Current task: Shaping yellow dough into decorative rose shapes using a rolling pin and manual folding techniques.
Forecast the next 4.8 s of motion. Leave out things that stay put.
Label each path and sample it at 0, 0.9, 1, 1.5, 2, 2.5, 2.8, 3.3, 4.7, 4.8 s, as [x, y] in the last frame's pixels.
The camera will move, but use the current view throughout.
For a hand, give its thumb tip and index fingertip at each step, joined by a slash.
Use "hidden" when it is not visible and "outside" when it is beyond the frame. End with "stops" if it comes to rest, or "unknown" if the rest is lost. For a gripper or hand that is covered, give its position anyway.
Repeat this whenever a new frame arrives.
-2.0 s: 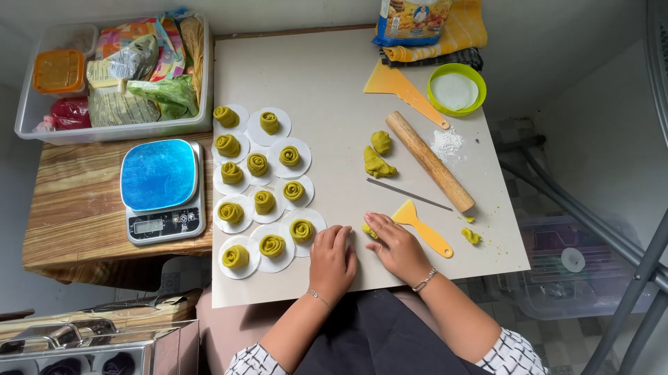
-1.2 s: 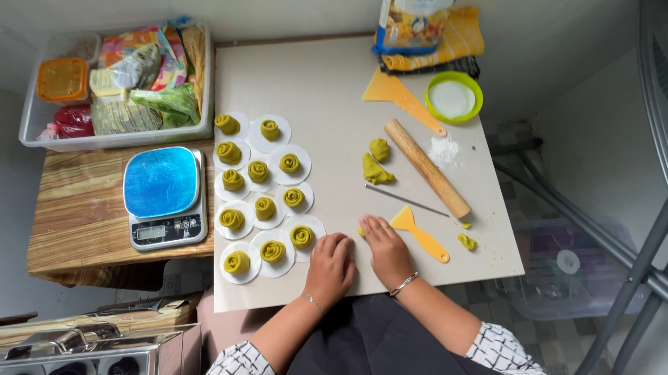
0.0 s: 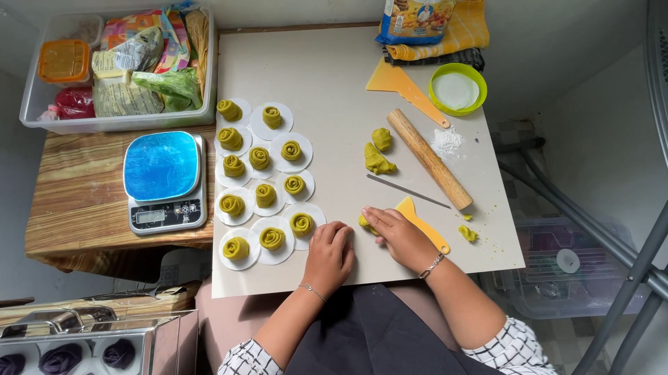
right hand: [375, 238]/[366, 217] [355, 232]/[351, 213] [357, 228]/[352, 217] [367, 239]/[358, 217] [378, 227]/[358, 215] [369, 240]/[362, 227] [366, 228]/[360, 221] [370, 230]/[364, 215] [381, 211]/[375, 203] [371, 218]/[369, 209]

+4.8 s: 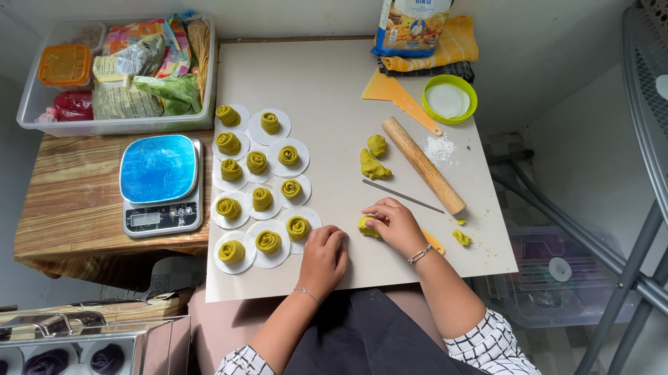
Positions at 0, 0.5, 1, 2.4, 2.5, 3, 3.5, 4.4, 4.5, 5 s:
yellow dough piece: [368, 226] [366, 224] [370, 226] [383, 243] [382, 244] [381, 230] stops
wooden rolling pin: [424, 166] [424, 166] [424, 166] [402, 234] [400, 236] [396, 241] stops
small orange plastic scraper: [431, 241] [431, 241] [415, 224] [417, 213] stops
left hand: [340, 247]/[345, 238] [340, 247]/[345, 238] [344, 245]/[345, 234] [376, 227]/[370, 207] [375, 231]/[368, 214] [380, 235]/[364, 209] [376, 230]/[361, 203] [373, 216]/[359, 189] [372, 227]/[359, 199] [370, 221]/[354, 194]
right hand: [366, 222]/[364, 213] [363, 226]/[364, 206] [417, 235]/[412, 224] [418, 250]/[414, 229] [416, 253]/[413, 233] [417, 230]/[417, 211] [410, 222]/[414, 192] [405, 210]/[412, 182] [408, 220]/[412, 192] [404, 213]/[409, 184]

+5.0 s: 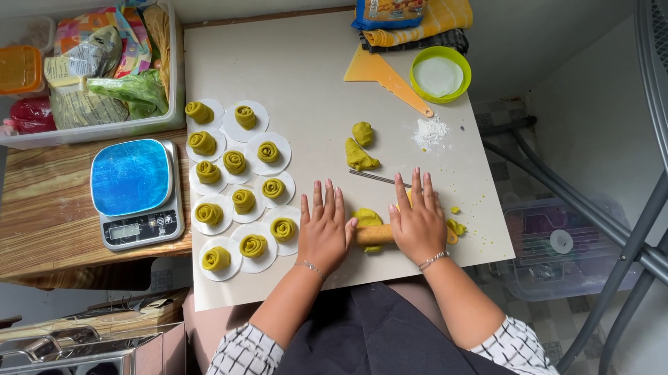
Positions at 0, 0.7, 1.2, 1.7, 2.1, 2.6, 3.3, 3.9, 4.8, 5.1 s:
wooden rolling pin: [382, 234] [383, 247] [381, 245] [373, 211] [375, 217] [380, 256] [370, 198] [372, 209] [382, 249] [376, 225]
thin metal rod: [391, 181] [391, 181] [391, 181] [391, 181] [391, 181] [391, 181] [378, 178] [377, 185] [395, 195] [395, 195]
left hand: [357, 220]/[339, 191] [359, 246]/[341, 214] [360, 246]/[340, 213] [345, 179]/[323, 153] [344, 188]/[323, 161] [360, 272]/[342, 238] [338, 160]/[315, 131] [341, 181]/[317, 155] [364, 263]/[343, 230] [353, 213]/[331, 186]
right hand: [393, 208]/[397, 176] [397, 230]/[398, 199] [396, 227]/[399, 196] [382, 165]/[392, 133] [384, 168]/[401, 139] [400, 252]/[408, 222] [383, 141]/[397, 111] [379, 157]/[393, 127] [401, 242]/[411, 213] [392, 196]/[402, 168]

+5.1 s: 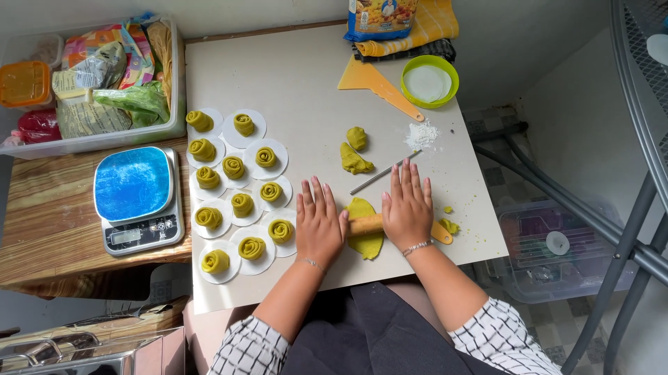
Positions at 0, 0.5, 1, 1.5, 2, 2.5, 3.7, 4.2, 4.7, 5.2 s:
wooden rolling pin: [371, 223] [365, 205] [375, 248] [367, 214] [365, 207] [373, 241] [369, 224] [364, 206] [361, 197] [362, 206]
left hand: [348, 212]/[326, 186] [336, 175]/[312, 153] [357, 271]/[339, 240] [344, 199]/[321, 175] [340, 186]/[317, 162] [354, 258]/[335, 229] [354, 235]/[335, 204] [344, 194]/[319, 170] [339, 177]/[313, 155] [342, 196]/[319, 173]
right hand: [385, 194]/[394, 167] [376, 161]/[387, 136] [393, 249]/[398, 221] [375, 183]/[386, 156] [371, 170]/[383, 142] [389, 237]/[395, 208] [381, 213]/[386, 187] [365, 176]/[377, 147] [361, 163]/[371, 134] [363, 180]/[375, 151]

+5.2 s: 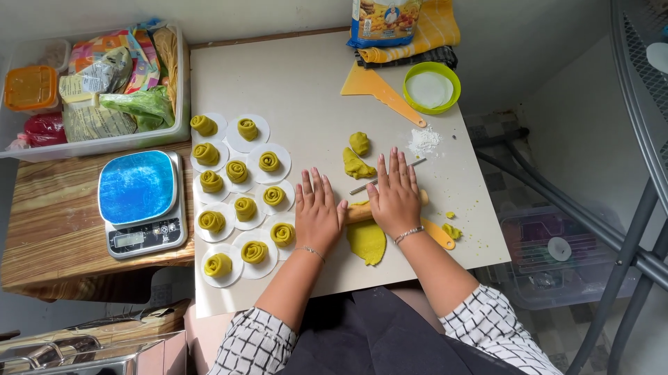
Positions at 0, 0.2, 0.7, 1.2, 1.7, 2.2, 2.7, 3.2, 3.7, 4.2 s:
yellow dough piece: [366, 235] [365, 239] [368, 242] [371, 256] [369, 244] [373, 262] [367, 239] [364, 229] [370, 261] [364, 241]
wooden rolling pin: [366, 210] [371, 226] [373, 239] [373, 256] [373, 242] [376, 261] [371, 238] [369, 227] [374, 259] [373, 240]
left hand: [347, 201]/[324, 178] [356, 236]/[336, 206] [352, 262]/[341, 231] [334, 277]/[347, 260] [352, 239]/[338, 211] [361, 288]/[346, 250] [356, 252]/[338, 218] [350, 233]/[333, 202] [330, 283]/[344, 259] [340, 250]/[332, 235]
right hand: [368, 185]/[380, 157] [378, 221]/[386, 193] [393, 244]/[394, 218] [405, 259]/[402, 249] [401, 227]/[405, 202] [403, 267]/[403, 241] [395, 236]/[398, 208] [392, 218]/[393, 191] [406, 275]/[401, 251] [393, 230]/[393, 219]

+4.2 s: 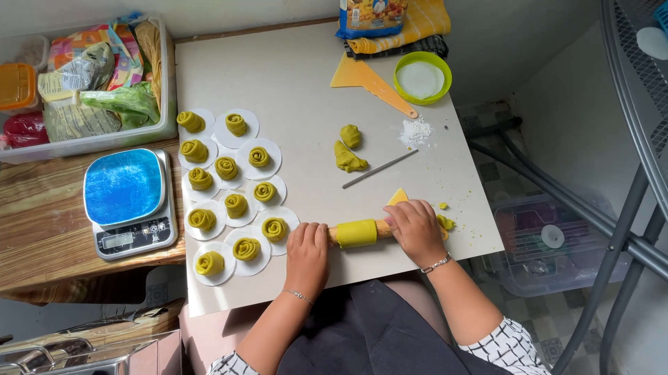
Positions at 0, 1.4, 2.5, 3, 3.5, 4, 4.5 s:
yellow dough piece: [357, 233] [362, 248] [360, 241] [356, 233] [353, 224] [351, 221] [349, 216]
wooden rolling pin: [365, 231] [369, 245] [374, 235] [368, 228] [363, 219] [362, 215] [359, 210]
small orange plastic scraper: [403, 199] [403, 199] [428, 198] [418, 196] [448, 196] [414, 210] [414, 207]
left hand: [333, 243]/[324, 228] [352, 276]/[336, 237] [334, 255]/[332, 231] [330, 248]/[325, 232] [319, 243]/[322, 220] [320, 240]/[326, 227] [325, 242]/[320, 225]
right hand: [386, 221]/[385, 210] [394, 234]/[394, 206] [428, 215]/[412, 204] [426, 197]/[424, 192] [439, 194]/[443, 195] [414, 215]/[419, 206] [414, 209]/[415, 206]

